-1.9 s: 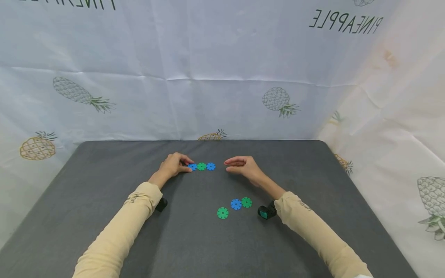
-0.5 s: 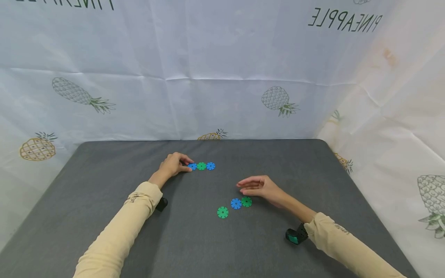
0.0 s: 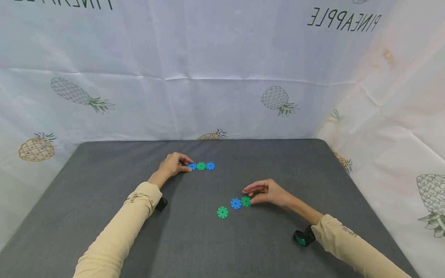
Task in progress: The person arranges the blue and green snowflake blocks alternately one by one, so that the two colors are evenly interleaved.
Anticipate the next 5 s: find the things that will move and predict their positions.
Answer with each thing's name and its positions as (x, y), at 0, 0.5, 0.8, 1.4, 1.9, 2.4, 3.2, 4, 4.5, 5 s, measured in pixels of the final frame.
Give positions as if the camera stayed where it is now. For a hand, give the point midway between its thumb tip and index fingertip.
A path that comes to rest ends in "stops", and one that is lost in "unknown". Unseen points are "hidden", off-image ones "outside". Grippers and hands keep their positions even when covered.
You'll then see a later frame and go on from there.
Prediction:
green snowflake block: (246, 202) (246, 202) (246, 201) (246, 201) (246, 196) (242, 190) (241, 179) (235, 168) (229, 165) (223, 164)
right hand: (249, 199) (248, 203) (248, 203) (248, 203) (249, 197) (245, 191) (243, 180) (237, 169) (231, 165) (225, 164)

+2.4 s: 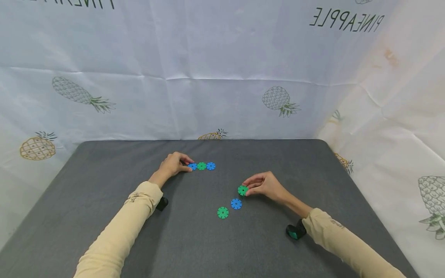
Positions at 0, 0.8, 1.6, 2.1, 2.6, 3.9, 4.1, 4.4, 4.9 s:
green snowflake block: (243, 190) (241, 180) (235, 168) (229, 165) (224, 164) (221, 165) stops
right hand: (245, 191) (243, 180) (238, 169) (232, 165) (225, 164) (221, 166) stops

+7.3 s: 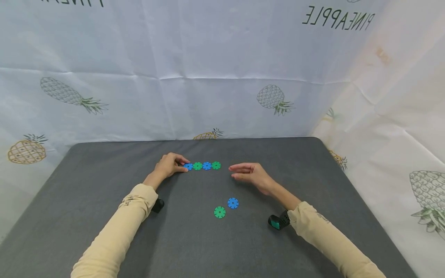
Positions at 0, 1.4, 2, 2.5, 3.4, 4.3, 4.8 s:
blue snowflake block: (233, 203) (233, 203) (233, 203) (233, 203) (234, 203) (237, 193) (238, 180)
right hand: (232, 174) (237, 201) (234, 204) (233, 205) (235, 205) (239, 194) (240, 182)

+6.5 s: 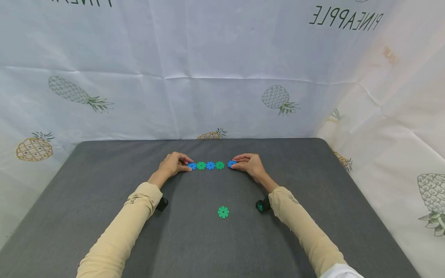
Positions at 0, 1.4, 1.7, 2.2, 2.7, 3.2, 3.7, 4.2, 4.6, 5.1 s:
right hand: (233, 164) (231, 165) (234, 165) (233, 166) (232, 165) (237, 163) (238, 170) (238, 181) (233, 191) (227, 206)

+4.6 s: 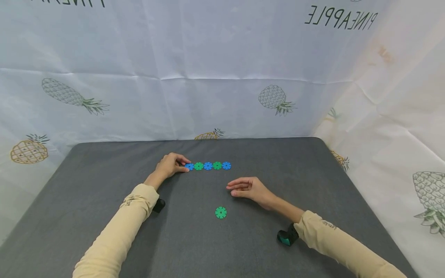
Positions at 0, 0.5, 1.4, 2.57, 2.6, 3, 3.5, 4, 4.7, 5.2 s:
green snowflake block: (220, 212) (220, 212) (221, 215) (225, 208) (226, 208) (230, 202) (235, 192) (238, 178) (242, 169) (241, 164)
right hand: (230, 192) (224, 207) (220, 216) (226, 211) (226, 211) (231, 205) (237, 195) (241, 181) (245, 171) (243, 165)

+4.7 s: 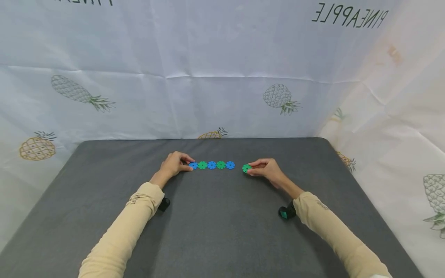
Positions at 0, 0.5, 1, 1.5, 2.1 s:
right hand: (250, 170) (248, 165) (244, 165) stops

